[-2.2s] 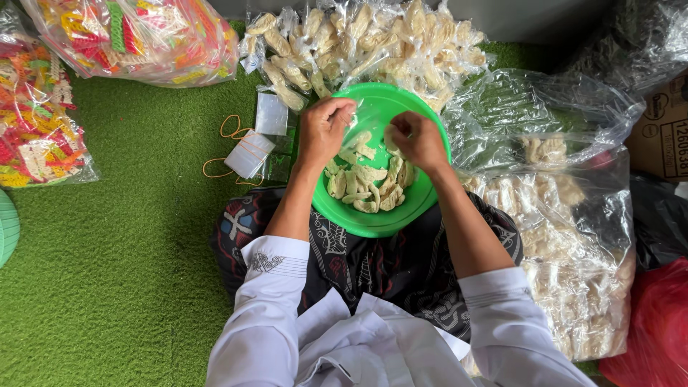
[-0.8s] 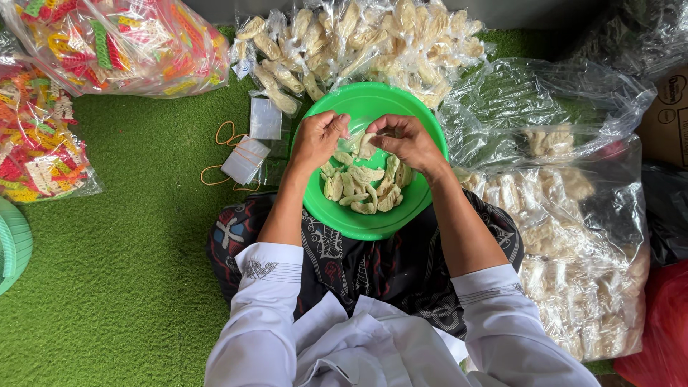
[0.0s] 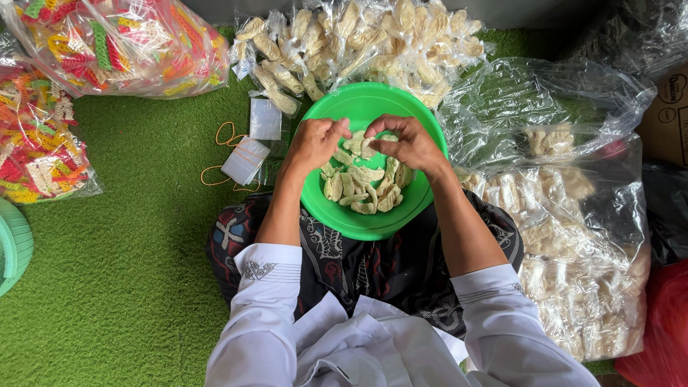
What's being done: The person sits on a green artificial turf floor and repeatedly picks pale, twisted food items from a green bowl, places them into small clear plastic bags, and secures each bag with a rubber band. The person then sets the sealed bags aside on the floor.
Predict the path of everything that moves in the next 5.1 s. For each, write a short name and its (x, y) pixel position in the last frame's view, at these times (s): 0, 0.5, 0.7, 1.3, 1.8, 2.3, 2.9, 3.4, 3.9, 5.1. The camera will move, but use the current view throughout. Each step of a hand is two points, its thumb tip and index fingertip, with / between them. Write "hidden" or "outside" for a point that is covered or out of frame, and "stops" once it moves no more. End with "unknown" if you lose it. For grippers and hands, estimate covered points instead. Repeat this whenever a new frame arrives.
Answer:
small clear plastic bag: (356, 140) (367, 129) (366, 129) (355, 126) (360, 139) (374, 132) (371, 121) (356, 110) (377, 175) (357, 127)
pale twisted cracker: (365, 144) (370, 126) (368, 127) (353, 121) hidden hidden (353, 135) (363, 104) (380, 182) hidden
left hand: (348, 127)/(346, 135) (350, 140)/(351, 131) (357, 146)/(359, 135) (355, 142)/(356, 114) (374, 159)/(372, 159) (375, 150)/(374, 161) (359, 139)/(355, 130) (349, 120)/(349, 111) (371, 173)/(372, 164) (357, 122)/(359, 118)
right hand: (372, 147)/(367, 138) (382, 123)/(382, 115) (378, 123)/(379, 115) (363, 147)/(358, 137) (364, 138)/(362, 137) (394, 108)/(389, 111) (389, 111)/(393, 94) (359, 136)/(355, 133) (374, 158)/(368, 160) (360, 134)/(362, 117)

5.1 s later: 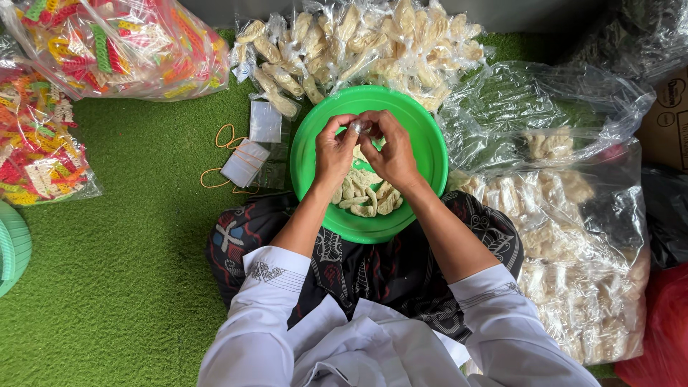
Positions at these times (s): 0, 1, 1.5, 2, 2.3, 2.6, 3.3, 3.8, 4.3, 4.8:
small clear plastic bag: (359, 129) (352, 116) (359, 149) (374, 162) (429, 13) hidden hidden hidden hidden hidden
pale twisted cracker: hidden (353, 113) (378, 77) (407, 34) (425, 7) hidden hidden hidden hidden hidden
small clear plastic bag: hidden hidden hidden hidden hidden hidden (368, 173) (382, 184) (375, 192) (373, 189)
left hand: (359, 124)/(361, 120) (366, 127)/(363, 124) (358, 144)/(359, 135) (370, 184)/(365, 171) (298, 155)/(291, 145) (298, 184)/(296, 170) (357, 208)/(351, 191) (382, 178)/(372, 171) (374, 173)/(364, 179) (367, 175)/(368, 185)
right hand: (361, 136)/(363, 119) (365, 137)/(371, 133) (365, 149)/(367, 152) (385, 139)/(380, 141) (470, 91)/(466, 93) (424, 138)/(419, 143) (379, 167)/(368, 149) (379, 204)/(378, 178) (379, 181)/(380, 186) (378, 173)/(380, 174)

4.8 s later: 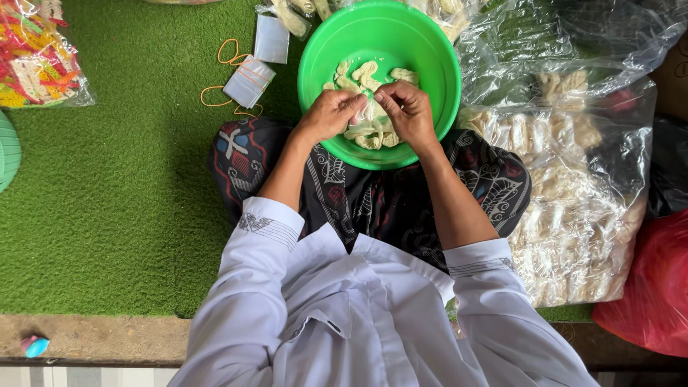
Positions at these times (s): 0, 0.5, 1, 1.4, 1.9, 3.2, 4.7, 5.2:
small clear plastic bag: (369, 115) (307, 76) (330, 77) (335, 76) (337, 85) (351, 94) (264, 50) (316, 65)
left hand: (364, 100)/(363, 112) (304, 74)/(307, 66) (318, 80)/(324, 78) (330, 83)/(332, 71) (333, 87)/(335, 73) (349, 107)/(352, 92) (283, 54)/(293, 51) (324, 64)/(323, 62)
right hand: (375, 97)/(377, 98) (350, 113)/(351, 104) (349, 127)/(344, 105) (346, 129)/(342, 117) (355, 143)/(350, 124) (380, 80)/(382, 71) (339, 97)/(340, 88) (333, 140)/(329, 137)

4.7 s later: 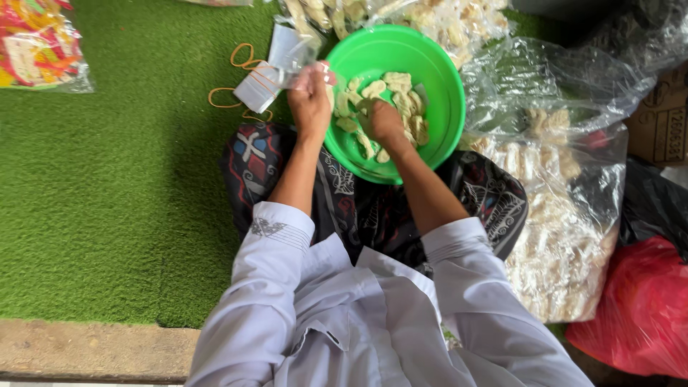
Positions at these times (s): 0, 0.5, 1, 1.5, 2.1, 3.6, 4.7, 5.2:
small clear plastic bag: (301, 62) (352, 83) (373, 95) (377, 117) (397, 104) (383, 160) (374, 119) (375, 114)
pale twisted cracker: hidden hidden hidden hidden hidden (385, 165) (372, 126) hidden
left hand: (319, 68)/(328, 67) (359, 83)/(357, 81) (374, 104)/(370, 97) (379, 128)/(394, 124) (388, 121)/(386, 127) (381, 154)/(385, 150) (377, 109)/(379, 106) (380, 110)/(383, 105)
right hand: (358, 115)/(359, 107) (363, 155)/(359, 152) outside (396, 135)/(410, 92) (406, 104)/(394, 100) (381, 151)/(374, 147) (386, 120)/(387, 115) (377, 121)/(389, 107)

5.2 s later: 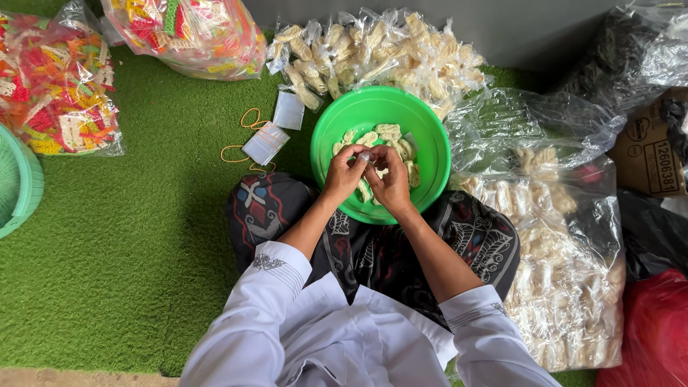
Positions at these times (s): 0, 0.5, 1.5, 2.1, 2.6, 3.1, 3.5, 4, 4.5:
small clear plastic bag: (364, 159) (372, 159) (396, 136) (493, 72) stops
pale twisted cracker: hidden hidden (395, 142) (447, 109) (497, 78) stops
pale twisted cracker: hidden hidden hidden hidden (349, 140) (361, 136) (481, 372) hidden hidden
small clear plastic bag: hidden hidden hidden hidden hidden (299, 120) (299, 116) (276, 84) (273, 106)
flat stack of clear bags: (288, 110) (288, 110) (288, 110) (288, 110) (285, 102) (301, 120) stops
left hand: (367, 155)/(369, 151) (373, 164)/(374, 163) (351, 144)/(359, 139) (287, 136)/(292, 117) (296, 129)/(296, 115) (299, 132)/(300, 135) (297, 128)/(297, 132) (279, 103)/(276, 108) (273, 101)/(265, 110)
right hand: (364, 164)/(372, 151) (374, 164)/(379, 154) (408, 121)/(405, 123) (352, 148)/(352, 139) (348, 135)/(351, 130) (370, 140)/(368, 135) (499, 351)/(489, 353) outside (391, 171)/(390, 168)

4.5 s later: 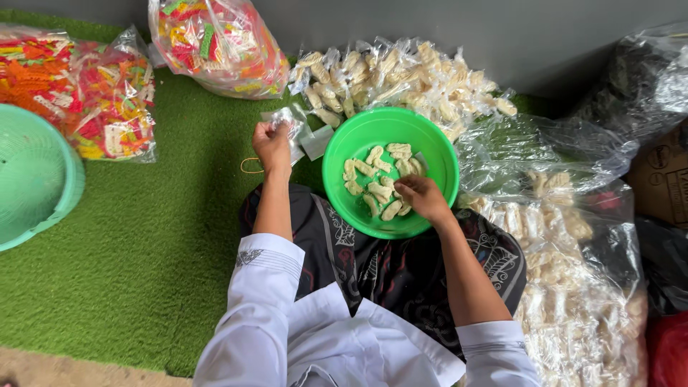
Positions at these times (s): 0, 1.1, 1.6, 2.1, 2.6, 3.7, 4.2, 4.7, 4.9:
small clear plastic bag: (286, 124) (320, 170) (365, 160) (372, 181) stops
left hand: (286, 119)/(278, 127) (255, 124)/(262, 131) (356, 148)/(353, 124) (370, 166)/(366, 168) (370, 165)/(364, 166) (369, 166)/(366, 167) (367, 163)/(365, 163) (366, 162)/(366, 163) (370, 171)/(370, 162)
right hand: (394, 184)/(393, 182) (346, 144)/(340, 143) (377, 164)/(379, 136) (377, 174)/(377, 178) (375, 174)/(376, 175) (376, 170)/(375, 163) stops

